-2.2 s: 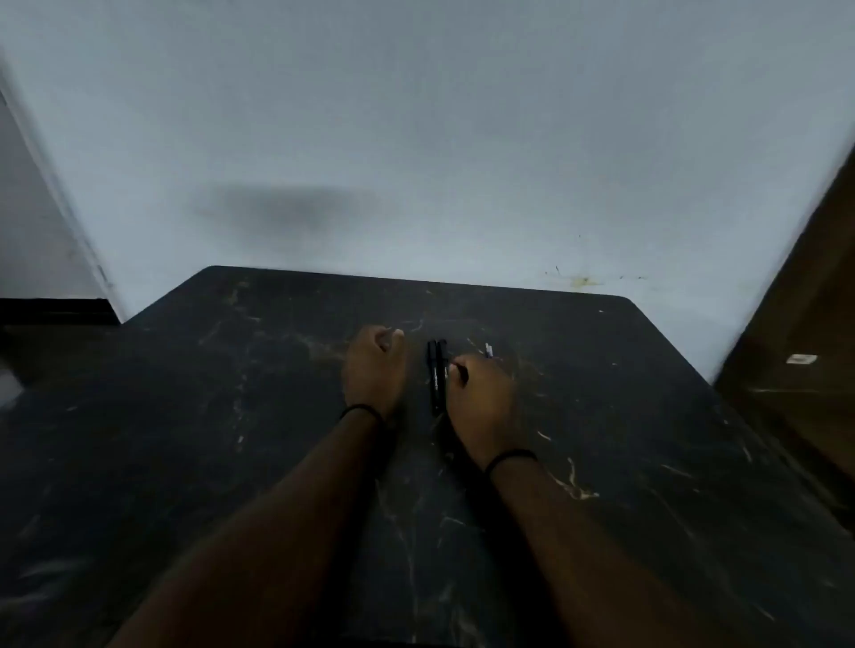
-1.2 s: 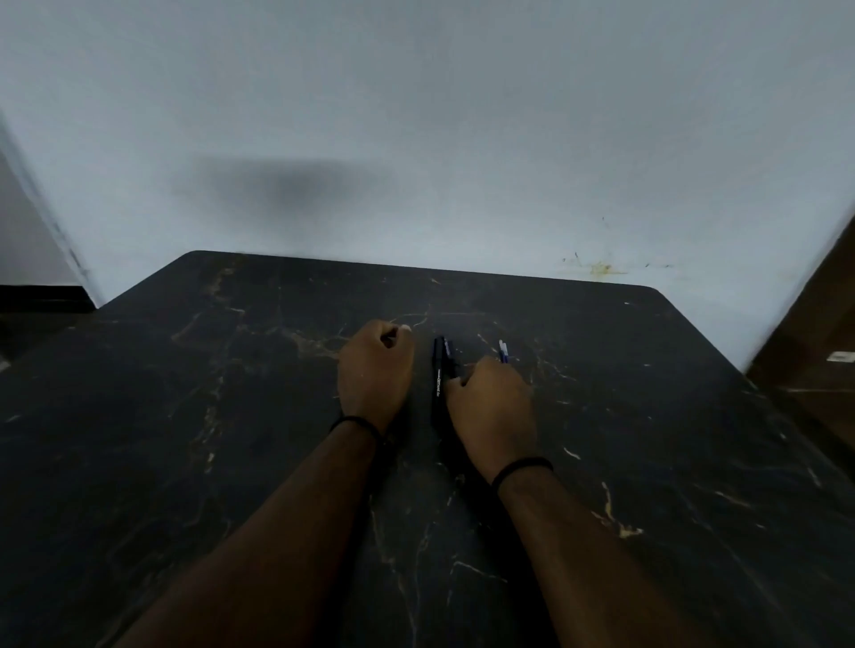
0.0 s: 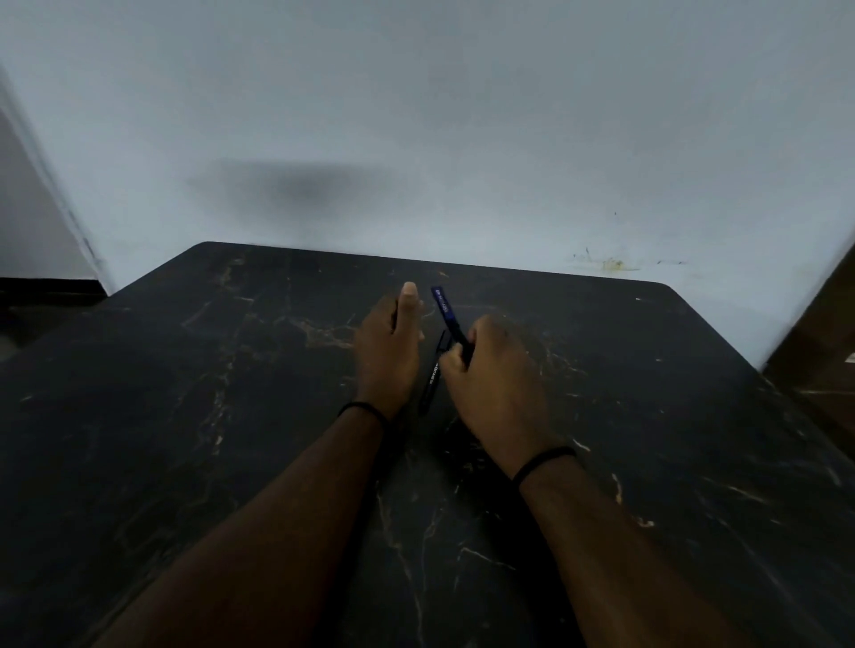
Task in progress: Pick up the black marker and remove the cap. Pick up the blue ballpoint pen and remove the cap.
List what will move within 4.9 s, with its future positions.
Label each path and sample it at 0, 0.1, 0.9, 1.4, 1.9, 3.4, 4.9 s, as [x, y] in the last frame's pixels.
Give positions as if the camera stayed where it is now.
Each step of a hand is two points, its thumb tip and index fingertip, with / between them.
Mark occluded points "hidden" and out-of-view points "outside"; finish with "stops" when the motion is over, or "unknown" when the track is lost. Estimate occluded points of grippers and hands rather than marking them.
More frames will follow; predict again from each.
black pen (barrel): [454, 329] [444, 343] [445, 345] [459, 363] [467, 361] [451, 341] [457, 354]
black pen cap: [441, 301] [427, 329] [435, 337] [404, 331] hidden hidden hidden
blue-tipped pen grip section: hidden hidden hidden [436, 344] [448, 339] [430, 310] [437, 318]
left hand: [404, 287]/[420, 324] [404, 285]/[428, 317] [418, 304]/[425, 343] [376, 301]/[392, 333] [369, 322]/[328, 333] [437, 306]/[437, 316] [445, 310]/[437, 326]
right hand: [458, 341]/[469, 348] [443, 352]/[446, 346] [443, 345]/[448, 372] [444, 346]/[467, 388] [457, 355]/[473, 383] [454, 344]/[447, 358] [439, 357]/[460, 351]

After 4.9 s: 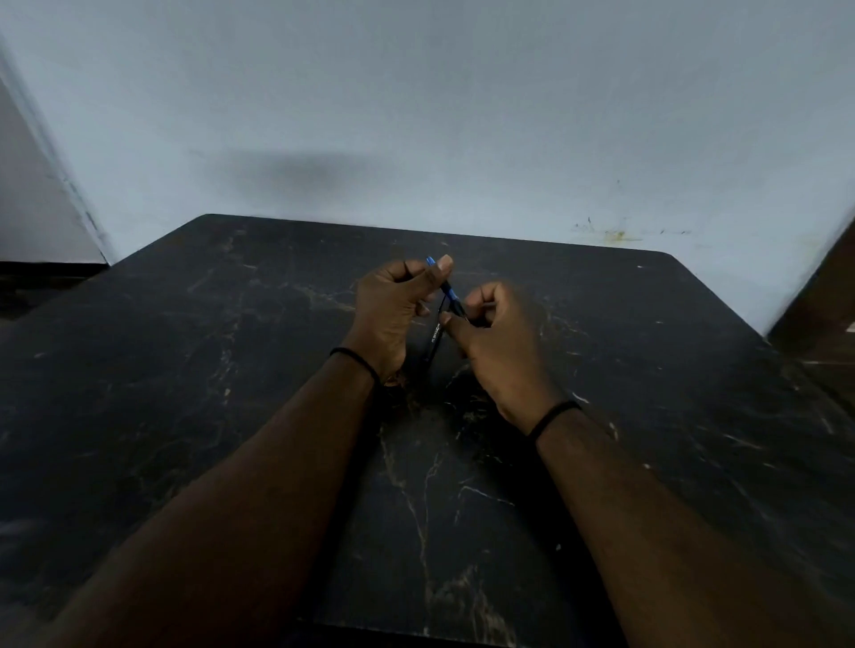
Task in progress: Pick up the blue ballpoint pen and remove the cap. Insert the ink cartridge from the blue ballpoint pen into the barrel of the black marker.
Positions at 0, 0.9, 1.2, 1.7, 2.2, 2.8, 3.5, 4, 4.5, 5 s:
black pen (barrel): [458, 309] hidden hidden hidden [500, 297] [482, 290] [476, 288] [473, 285] stops
blue-tipped pen grip section: [438, 273] [395, 278] hidden hidden hidden hidden hidden hidden hidden hidden
blue ink refill: hidden [450, 288] [452, 288] [540, 242] [561, 237] [536, 304] [534, 322] hidden hidden hidden
blue ink refill: [512, 304] [512, 304] [512, 304] [512, 304] [512, 304] [512, 304] [512, 304] [510, 325] [498, 313] [480, 330]
spare blue ink refill: hidden hidden hidden hidden hidden [517, 321] [517, 321] [517, 321] [517, 321] [567, 340]
left hand: [447, 265]/[439, 281] [410, 272]/[391, 309] [414, 313]/[373, 316] [504, 323]/[497, 303] [498, 318]/[491, 316] [489, 311]/[480, 317] [483, 308]/[477, 310] [480, 306]/[474, 311] [478, 306]/[468, 313] [476, 303]/[466, 313]
right hand: [441, 312]/[461, 304] [464, 299]/[461, 316] [464, 302]/[459, 315] [530, 260]/[531, 264] [561, 244]/[559, 240] [537, 307]/[537, 318] [555, 302]/[551, 312] [520, 315]/[524, 315] [488, 322]/[513, 319] [485, 333]/[508, 330]

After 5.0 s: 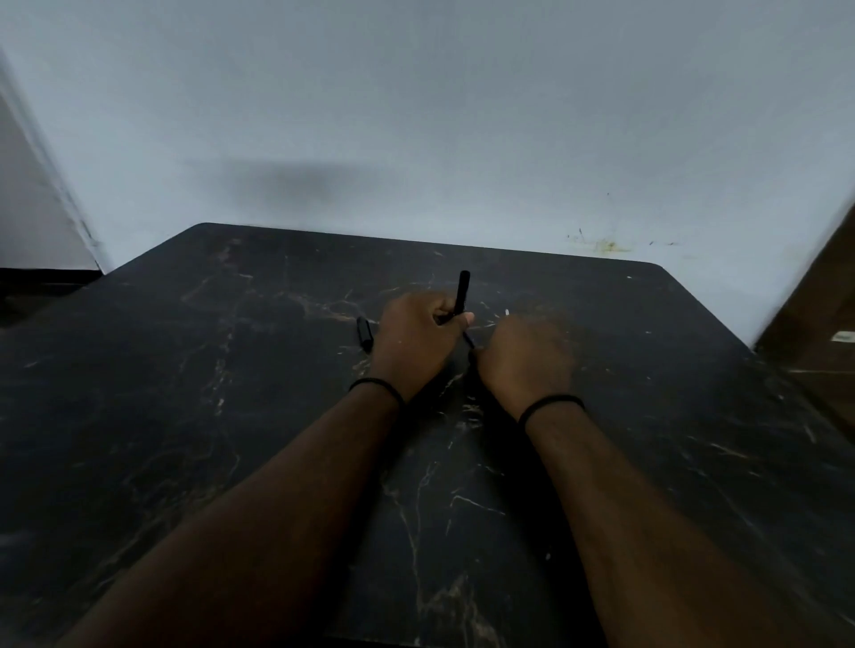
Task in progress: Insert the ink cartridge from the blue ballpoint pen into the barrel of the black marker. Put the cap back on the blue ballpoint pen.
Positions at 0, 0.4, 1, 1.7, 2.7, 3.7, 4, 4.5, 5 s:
black pen (barrel): [461, 293] [448, 287] [447, 288] [448, 288] [457, 295] [461, 296] [466, 301] [473, 297] [492, 288]
blue ink refill: [470, 343] [512, 283] [547, 285] [550, 290] [532, 233] [523, 264] [522, 269] [493, 256] [505, 253]
spare blue ink refill: [551, 350] [600, 368] [514, 325] [514, 325] [514, 325] [514, 325] [514, 325] [514, 325] hidden
left hand: [469, 313]/[459, 323] [456, 305]/[447, 313] [456, 307]/[450, 314] [458, 306]/[450, 309] [461, 313]/[451, 318] [461, 313]/[455, 321] [465, 313]/[461, 312] [476, 309]/[469, 320] [406, 297]/[390, 314]
right hand: [477, 342]/[501, 340] [503, 305]/[525, 313] [541, 316]/[540, 334] [553, 323]/[537, 318] [510, 285]/[510, 233] [538, 257]/[514, 256] [533, 262]/[508, 261] [481, 278]/[487, 269] [487, 279]/[493, 281]

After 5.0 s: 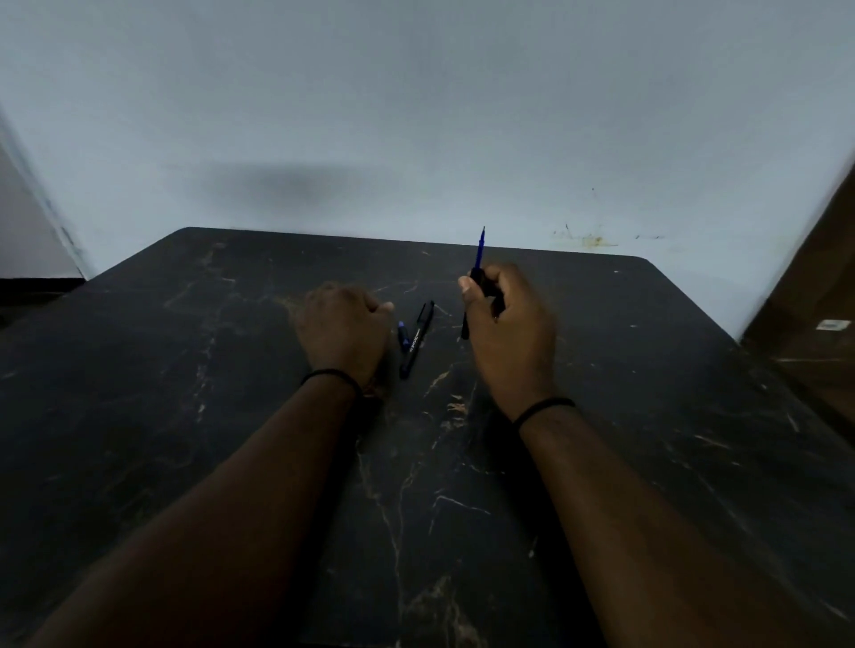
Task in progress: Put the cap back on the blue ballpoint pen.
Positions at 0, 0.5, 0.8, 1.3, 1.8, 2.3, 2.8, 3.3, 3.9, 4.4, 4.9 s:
black pen (barrel): [474, 286] [470, 289] [467, 291] [466, 308] [455, 323] [454, 322] [456, 319] [458, 320] [465, 313] stops
blue-tipped pen grip section: [403, 335] [400, 317] [398, 306] [395, 284] [385, 282] [409, 294] [424, 297] [426, 300] [434, 290] stops
blue ink refill: [480, 250] [473, 254] [469, 257] [440, 283] [415, 305] [425, 306] hidden hidden hidden hidden hidden
left hand: [390, 297]/[375, 314] [383, 318]/[369, 321] [390, 306]/[378, 311] [378, 269]/[390, 272] [368, 271]/[380, 272] [393, 279]/[399, 285] [417, 284]/[419, 296] [418, 288]/[422, 298] [432, 278]/[432, 297] [427, 281]/[431, 293] [424, 281]/[430, 290]
right hand: [468, 277]/[475, 278] [462, 280]/[469, 286] [460, 284]/[466, 289] [450, 293]/[449, 303] [435, 316]/[436, 328] [436, 315]/[434, 321] [446, 321]/[455, 318] [442, 321]/[449, 320] [450, 308]/[456, 316] [456, 319]/[462, 315] [454, 317]/[458, 318]

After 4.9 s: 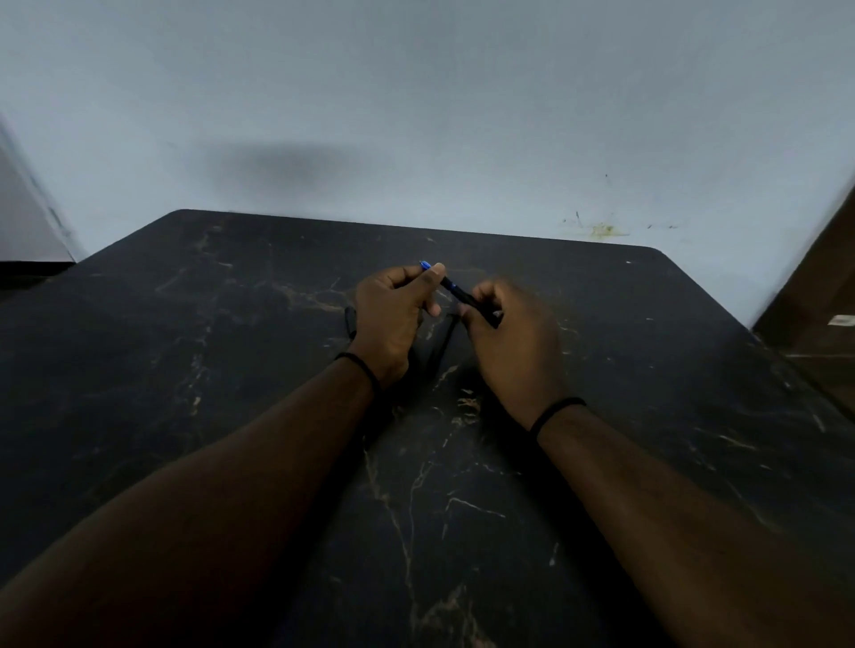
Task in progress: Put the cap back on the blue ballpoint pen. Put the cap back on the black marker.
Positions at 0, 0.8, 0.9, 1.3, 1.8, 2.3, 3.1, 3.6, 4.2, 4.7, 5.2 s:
black pen (barrel): [476, 303] [476, 304] [474, 300] [473, 300] [474, 306] [470, 308] [488, 273] [487, 277] [491, 276] [488, 275] [444, 304]
black capped pen: [444, 341] [444, 341] [444, 341] [444, 341] [444, 341] [444, 341] [458, 317] [438, 311] [438, 307] [434, 337] [434, 337]
black pen cap: [350, 322] [350, 322] [350, 322] [350, 322] [350, 322] [350, 322] [350, 322] [350, 322] hidden hidden [368, 267]
blue-tipped pen grip section: [438, 277] [438, 276] [436, 276] [437, 276] [436, 276] [431, 279] [471, 238] [469, 244] [474, 243] [471, 246] [418, 282]
left hand: [434, 268]/[440, 278] [432, 267]/[438, 279] [431, 267]/[439, 280] [433, 269]/[439, 282] [431, 268]/[438, 283] [426, 270]/[435, 282] [457, 315]/[425, 337] [438, 313]/[419, 333] [439, 302]/[414, 330] [367, 303]/[344, 305] [357, 259]/[382, 270]
right hand: [465, 307]/[470, 308] [470, 306]/[476, 307] [470, 295]/[467, 311] [463, 301]/[466, 300] [460, 308]/[474, 296] [463, 311]/[472, 326] [496, 283]/[486, 293] [494, 286]/[487, 291] [499, 284]/[491, 293] [496, 286]/[489, 295] [453, 311]/[458, 326]

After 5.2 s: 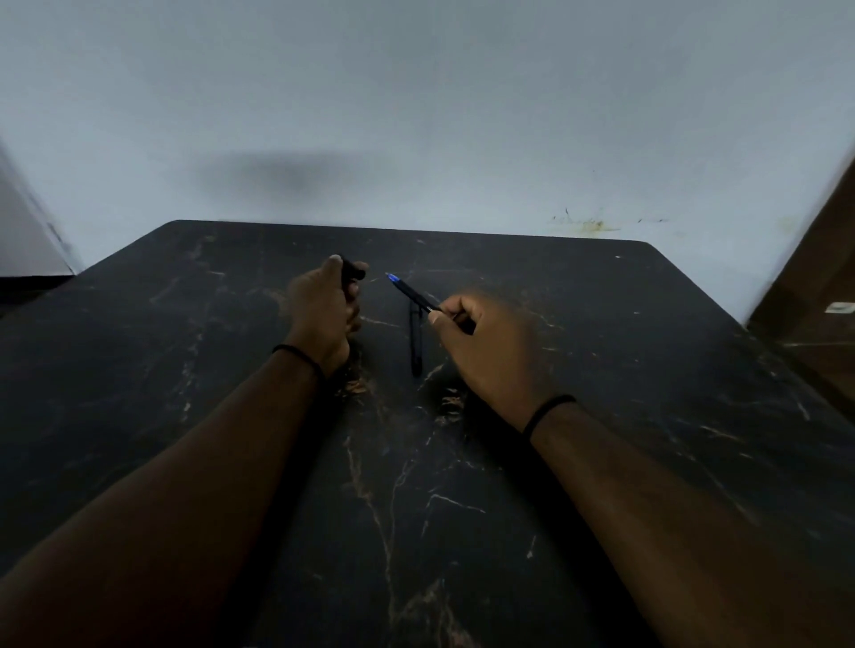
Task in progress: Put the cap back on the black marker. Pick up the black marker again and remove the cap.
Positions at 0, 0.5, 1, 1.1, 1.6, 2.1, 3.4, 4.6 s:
black pen (barrel): [427, 305] [419, 307] [421, 306] [419, 307] [423, 302] [419, 292] [372, 280] [415, 355]
black capped pen: [415, 338] [415, 338] [415, 338] [415, 338] [415, 338] [415, 338] [415, 306] [399, 277]
black pen cap: [351, 271] [376, 271] [396, 282] [394, 287] [403, 285] [404, 273] [368, 267] hidden
left hand: [341, 264]/[367, 274] [362, 260]/[393, 276] [388, 253]/[395, 292] [383, 256]/[393, 294] [386, 255]/[407, 291] [381, 248]/[408, 287] [381, 282]/[372, 305] [389, 256]/[392, 288]
right hand: [437, 312]/[442, 326] [430, 314]/[436, 329] [426, 311]/[435, 324] [424, 313]/[433, 326] [431, 308]/[437, 327] [430, 301]/[437, 323] [407, 311]/[426, 319] [409, 301]/[402, 310]

